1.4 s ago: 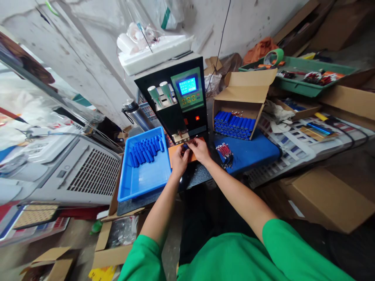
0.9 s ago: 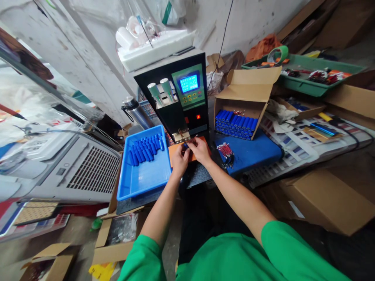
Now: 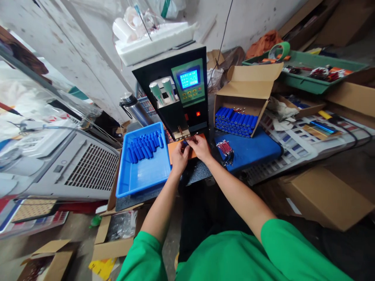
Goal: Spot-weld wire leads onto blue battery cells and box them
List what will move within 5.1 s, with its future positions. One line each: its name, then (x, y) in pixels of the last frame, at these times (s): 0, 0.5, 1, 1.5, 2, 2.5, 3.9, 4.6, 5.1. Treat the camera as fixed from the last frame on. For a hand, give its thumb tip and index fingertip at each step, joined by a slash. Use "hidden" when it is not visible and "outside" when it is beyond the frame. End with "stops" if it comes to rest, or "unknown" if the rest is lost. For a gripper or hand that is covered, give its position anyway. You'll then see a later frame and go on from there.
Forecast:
left hand: (189, 146)/(189, 144) (189, 145)/(188, 143) (190, 156)/(189, 154) (187, 153)/(188, 155) (187, 153)/(188, 151) (191, 153)/(190, 143) (188, 146)/(188, 143) stops
right hand: (187, 139)/(189, 142) (189, 138)/(189, 142) (188, 139)/(189, 142) (190, 144)/(191, 147) (191, 147)/(192, 149) (195, 138)/(196, 142) (187, 136)/(190, 142) stops

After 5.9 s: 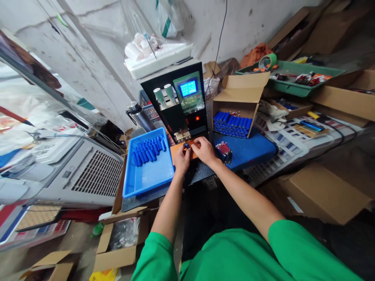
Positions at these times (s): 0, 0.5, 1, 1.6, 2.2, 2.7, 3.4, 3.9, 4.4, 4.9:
blue battery cell: (186, 146) (190, 144) (229, 115) (229, 117) hidden hidden hidden hidden hidden hidden
thin red and black wire lead: hidden hidden hidden hidden hidden hidden (224, 139) (233, 131) (208, 153) (202, 157)
left hand: (190, 148)/(189, 145) (189, 147)/(187, 141) (190, 146)/(189, 145) (191, 146)/(190, 146) (191, 147)/(190, 146) (192, 146)/(190, 146) (192, 146)/(191, 145) (192, 146)/(191, 145) (209, 157)/(208, 155) (202, 158)/(201, 161)
right hand: (192, 144)/(192, 143) (190, 144)/(190, 144) (228, 115)/(228, 112) (227, 117)/(228, 113) (221, 141)/(220, 142) (222, 139)/(222, 142) (222, 135)/(224, 138) (232, 120)/(234, 124) (209, 138)/(212, 141) (203, 149)/(205, 151)

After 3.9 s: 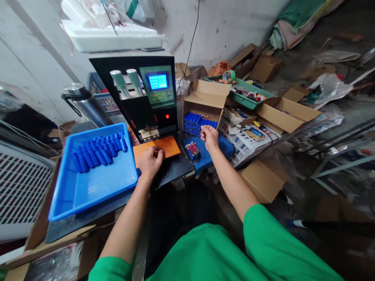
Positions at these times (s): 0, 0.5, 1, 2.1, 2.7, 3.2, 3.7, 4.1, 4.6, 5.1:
blue battery cell: hidden hidden hidden (95, 160) (112, 157) (152, 151) (155, 148) stops
thin red and black wire lead: (202, 135) (178, 157) (171, 161) (163, 155) (164, 157) (166, 151) (160, 146) hidden hidden hidden
left hand: (161, 150)/(159, 149) (179, 161)/(178, 159) (172, 162)/(170, 166) (110, 164)/(98, 160) (121, 158)/(121, 157) (159, 151)/(157, 152) stops
right hand: (201, 125)/(203, 129) (180, 141)/(183, 144) (173, 152)/(175, 155) (165, 153)/(165, 155) (164, 151)/(165, 153) (163, 149)/(165, 150) (160, 141)/(160, 144) (155, 142)/(157, 145) stops

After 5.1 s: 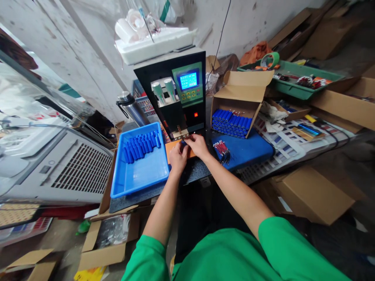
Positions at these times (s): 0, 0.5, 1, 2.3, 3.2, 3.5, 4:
left hand: (187, 145)/(186, 145) (188, 146)/(186, 143) (187, 156)/(185, 154) (188, 147)/(188, 145) (185, 145)/(186, 141) stops
right hand: (184, 137)/(185, 141) (188, 140)/(191, 146) (190, 139)/(192, 144) (193, 140)/(195, 145) (191, 139)/(194, 143) (191, 138)/(194, 142) (187, 137)/(190, 143)

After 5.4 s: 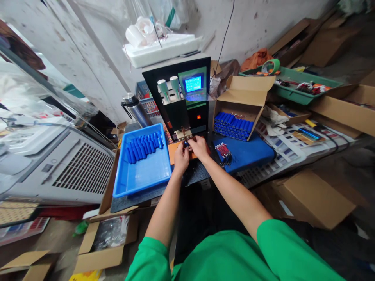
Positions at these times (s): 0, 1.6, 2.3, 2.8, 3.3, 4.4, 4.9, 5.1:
blue battery cell: (186, 144) (186, 144) (193, 141) (230, 120) hidden hidden hidden hidden
left hand: (187, 146)/(188, 139) (187, 146)/(188, 140) (189, 146)/(189, 140) (191, 146)/(190, 143) (194, 152)/(195, 149) (144, 156)/(123, 157) (141, 160)/(127, 158) (141, 159)/(127, 157)

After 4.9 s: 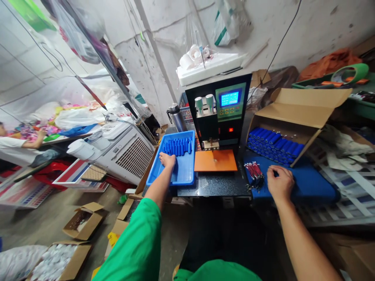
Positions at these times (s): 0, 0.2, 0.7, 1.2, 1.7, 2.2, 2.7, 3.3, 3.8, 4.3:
bunch of blue battery cells: (166, 155) (166, 155) (175, 153) (197, 145) (199, 145) (202, 146) stops
left hand: (173, 156)/(163, 152) (172, 155)/(163, 152) (178, 147)/(175, 147) (204, 142)/(200, 142) (206, 144)/(200, 140) (208, 146)/(204, 140) (207, 145)/(205, 139) (208, 147)/(203, 138) (208, 145)/(196, 137) (225, 180)/(225, 177)
right hand: (270, 169)/(268, 169) (271, 169)/(268, 169) (270, 169)/(268, 169) (270, 167)/(266, 167) (270, 167)/(266, 166) (271, 167)/(267, 167) (271, 166)/(267, 167) (272, 167)/(268, 167) (273, 165)/(268, 165) (273, 158)/(270, 157)

